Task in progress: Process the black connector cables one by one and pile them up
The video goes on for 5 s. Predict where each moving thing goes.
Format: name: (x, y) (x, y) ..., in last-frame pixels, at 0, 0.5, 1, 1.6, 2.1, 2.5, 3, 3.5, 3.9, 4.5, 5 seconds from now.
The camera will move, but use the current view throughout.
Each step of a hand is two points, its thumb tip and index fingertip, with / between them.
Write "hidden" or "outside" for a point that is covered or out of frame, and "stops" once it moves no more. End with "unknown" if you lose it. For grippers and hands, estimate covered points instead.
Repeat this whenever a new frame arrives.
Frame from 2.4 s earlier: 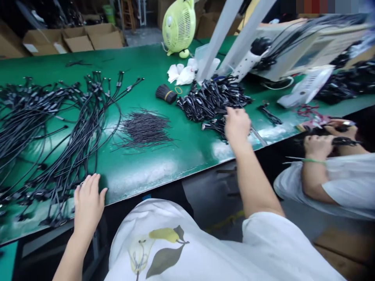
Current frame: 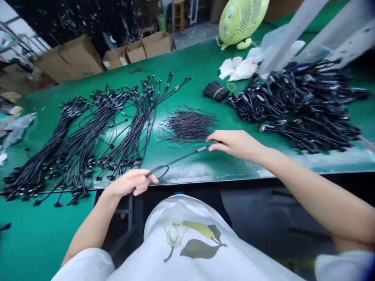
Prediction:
black connector cable: (173, 162) (170, 162) (176, 168) (180, 180) (189, 187) (189, 182) (176, 166) (173, 157) (182, 162) (191, 175) (190, 177)
left hand: (146, 174)/(155, 178) (169, 172)/(175, 173) (169, 171)/(174, 178) (182, 187)/(191, 192) (188, 184)/(197, 192) (183, 175)/(197, 188) (182, 168)/(182, 172) unknown
right hand: (208, 147)/(208, 145) (179, 182)/(183, 186) (175, 156)/(178, 163) (182, 157)/(169, 158) (179, 158)/(178, 167) (198, 154)/(189, 164) (183, 159)/(180, 156) (188, 167)/(183, 172) (182, 170)/(184, 180) (188, 164)/(186, 154) (186, 161)/(188, 164)

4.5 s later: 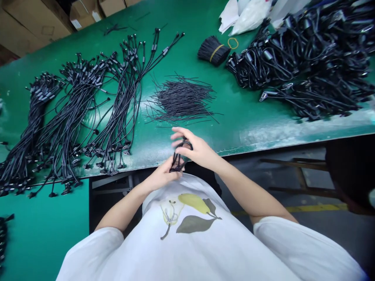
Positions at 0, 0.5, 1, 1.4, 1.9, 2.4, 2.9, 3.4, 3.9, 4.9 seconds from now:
black connector cable: (180, 156) (179, 159) (179, 175) (182, 166) (181, 154) (178, 140) (176, 145) (170, 153) (168, 144) (162, 146)
left hand: (182, 174)/(183, 165) (174, 153)/(186, 168) (181, 173)/(183, 182) (183, 172)/(181, 175) (180, 157)/(177, 166) (178, 146)/(181, 145) (176, 151)/(179, 148) (170, 155)/(175, 157) (168, 150)/(176, 142) (168, 153)/(170, 148)
right hand: (177, 146)/(175, 134) (173, 142)/(177, 146) (184, 183)/(186, 176) (184, 172)/(188, 169) (197, 141)/(195, 138) (202, 128)/(200, 132) (177, 158)/(173, 156) (172, 161)/(168, 160) (169, 150)/(174, 154) (169, 145)/(174, 153)

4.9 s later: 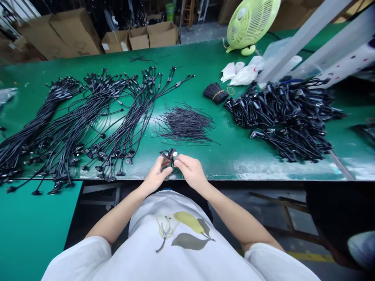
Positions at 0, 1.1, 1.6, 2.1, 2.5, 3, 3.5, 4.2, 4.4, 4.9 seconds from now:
black connector cable: (169, 158) (195, 155) (323, 128) hidden hidden hidden hidden hidden hidden hidden
black connector cable: hidden hidden hidden hidden (132, 126) (119, 111) (123, 109) (120, 118) (129, 110) (165, 187)
left hand: (174, 165)/(175, 162) (196, 163)/(195, 174) (182, 169)/(184, 171) (117, 139)/(116, 134) (119, 138)/(121, 140) (107, 132)/(112, 134) (81, 127)/(90, 131) (62, 141)/(75, 144) (79, 151)/(81, 153) (145, 160)/(149, 163)
right hand: (176, 158)/(178, 167) (198, 150)/(193, 146) (305, 124)/(311, 123) unknown

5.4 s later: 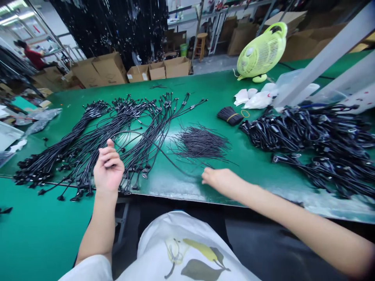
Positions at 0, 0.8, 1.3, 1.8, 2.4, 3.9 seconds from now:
black connector cable: (157, 148) (169, 160) (171, 162) (179, 172) (187, 172) (193, 204)
left hand: (109, 148)/(109, 143) (146, 159)/(153, 154) (153, 159)/(160, 158) (172, 167)/(175, 167) (180, 170)/(182, 183) (195, 208)/(190, 210)
right hand: (206, 178)/(211, 181) (216, 161)/(212, 158) (214, 170)/(207, 165) (198, 200)/(203, 205) (190, 166)/(188, 169) (194, 209)/(200, 207)

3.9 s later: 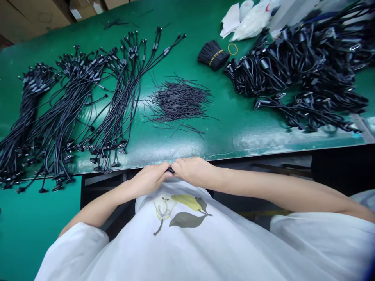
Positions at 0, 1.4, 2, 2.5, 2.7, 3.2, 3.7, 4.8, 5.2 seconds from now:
black connector cable: (171, 169) (169, 160) (171, 164) (172, 163) (168, 154) (162, 144) (174, 140) (164, 161) (162, 130)
left hand: (171, 173)/(167, 176) (167, 162)/(165, 151) (171, 169)/(166, 172) (171, 167)/(166, 172) (162, 160)/(161, 166) (161, 152)/(161, 159) (171, 145)/(176, 144) (172, 157)/(168, 157) (167, 142)/(171, 132)
right hand: (172, 174)/(178, 169) (177, 157)/(176, 156) (176, 168)/(178, 167) (173, 168)/(179, 164) (195, 132)/(193, 130) (209, 113)/(207, 114) (200, 131)/(199, 133) (178, 153)/(176, 152) (167, 135)/(167, 140)

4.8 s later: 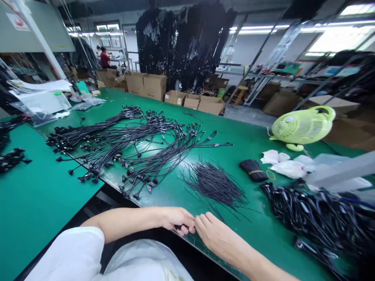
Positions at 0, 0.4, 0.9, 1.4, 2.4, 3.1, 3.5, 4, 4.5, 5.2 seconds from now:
black connector cable: (186, 227) (200, 197) (200, 203) (184, 206) (215, 209) (321, 259) (338, 269) hidden hidden hidden
left hand: (199, 230)/(193, 227) (199, 211)/(204, 205) (192, 195)/(202, 208) (181, 179)/(189, 207) (214, 210)/(210, 208) (219, 243)/(223, 236) (211, 213)/(216, 202) (221, 210)/(225, 201) (163, 177)/(164, 171) (147, 164)/(148, 168)
right hand: (205, 230)/(201, 228) (202, 205)/(199, 209) (205, 201)/(202, 205) (194, 211)/(188, 215) (216, 217)/(232, 200) (310, 256)/(310, 246) outside/(355, 274) outside (220, 200)/(218, 198) (185, 138)/(183, 140)

